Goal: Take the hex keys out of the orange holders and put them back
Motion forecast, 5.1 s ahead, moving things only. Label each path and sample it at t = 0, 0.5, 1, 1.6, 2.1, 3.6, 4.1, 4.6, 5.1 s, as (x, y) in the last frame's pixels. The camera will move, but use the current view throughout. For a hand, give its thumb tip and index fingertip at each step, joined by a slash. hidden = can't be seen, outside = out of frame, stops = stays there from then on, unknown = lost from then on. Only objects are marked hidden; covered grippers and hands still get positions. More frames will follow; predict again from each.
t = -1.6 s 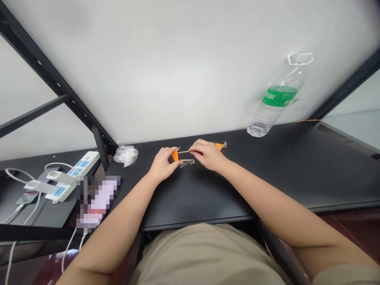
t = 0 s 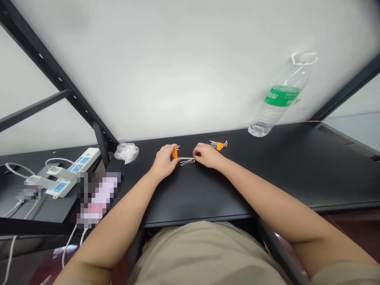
orange hex key holder: (175, 153) (176, 154) (177, 155) (182, 161) (178, 157) (175, 155) (176, 155) (179, 155) (180, 156)
left hand: (179, 158)/(179, 147) (180, 159)/(180, 148) (183, 160)/(181, 149) (187, 167)/(187, 159) (183, 163)/(182, 151) (182, 160)/(180, 150) (183, 162)/(181, 147) (186, 162)/(181, 144) (187, 164)/(183, 145)
right hand: (196, 156)/(195, 157) (201, 159)/(200, 159) (195, 155)/(192, 155) (191, 159)/(185, 160) (201, 161)/(200, 160) (197, 159)/(194, 160) (196, 162)/(195, 162) stops

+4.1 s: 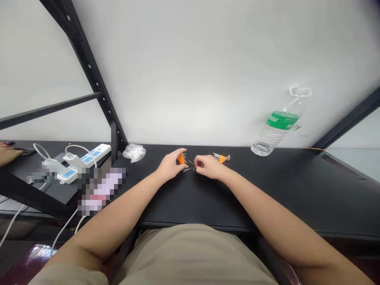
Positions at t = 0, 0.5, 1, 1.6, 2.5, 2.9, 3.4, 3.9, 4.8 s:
right hand: (199, 169)/(198, 168) (198, 167)/(197, 168) (199, 167)/(198, 168) (194, 165)/(190, 166) (200, 169)/(198, 171) (200, 168)/(198, 169) (197, 166)/(194, 169) stops

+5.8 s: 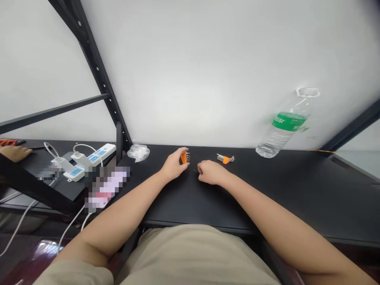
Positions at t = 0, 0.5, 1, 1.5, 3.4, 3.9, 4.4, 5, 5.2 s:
orange hex key holder: (226, 160) (226, 160) (226, 160) (226, 160) (203, 162) (212, 165) (195, 169) (198, 169) (199, 169)
right hand: (203, 175)/(202, 175) (200, 168)/(199, 170) (200, 168)/(197, 170) (197, 164)/(196, 166) (207, 162)/(208, 162) (207, 161)/(205, 157) (195, 168)/(194, 167) (196, 165)/(195, 163) (197, 164)/(198, 162)

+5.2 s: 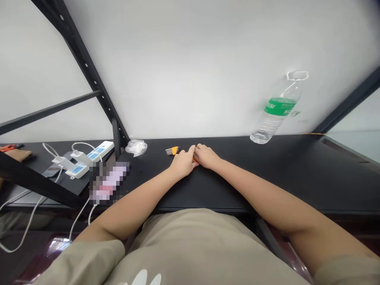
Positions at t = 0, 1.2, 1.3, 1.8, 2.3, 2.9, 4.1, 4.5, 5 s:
left hand: (198, 163)/(195, 146) (195, 161)/(190, 159) (195, 162)/(191, 159) (195, 164)/(193, 159) (199, 162)/(191, 158) (197, 161)/(191, 158) (191, 164)/(192, 158) (193, 163)/(189, 160) (194, 164)/(191, 161)
right hand: (193, 154)/(194, 153) (194, 153)/(191, 152) (193, 152)/(192, 152) (197, 148)/(200, 152) (203, 156)/(199, 154) (200, 153)/(201, 154) (197, 157)/(192, 153) (194, 160)/(188, 155) (192, 154)/(188, 150)

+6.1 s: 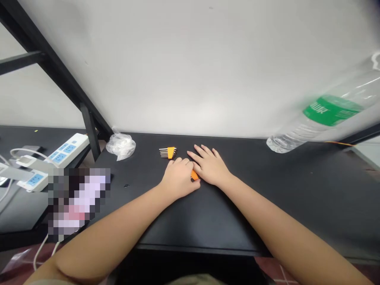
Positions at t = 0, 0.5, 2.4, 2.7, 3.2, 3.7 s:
orange hex key holder: (195, 175) (191, 175) (188, 161) stops
left hand: (199, 180)/(193, 173) (195, 181)/(188, 174) (187, 160)/(192, 156) (184, 156)/(187, 152) (188, 158)/(191, 154) (186, 157)/(190, 154)
right hand: (194, 162)/(189, 152) (199, 159)/(195, 148) (212, 160)/(211, 159) (207, 161)/(207, 161) stops

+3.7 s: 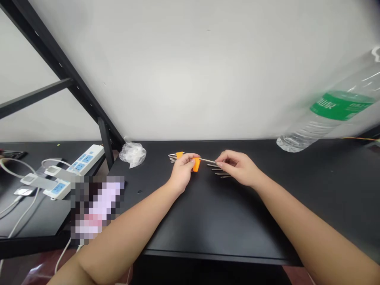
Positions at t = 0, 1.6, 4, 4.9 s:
orange hex key holder: (196, 164) (201, 167) (210, 165) (203, 164)
left hand: (196, 161)/(200, 157) (202, 162)/(205, 161) (211, 163)/(210, 159) (205, 159)/(204, 157)
right hand: (218, 164)/(218, 164) (220, 187)/(212, 169) unknown

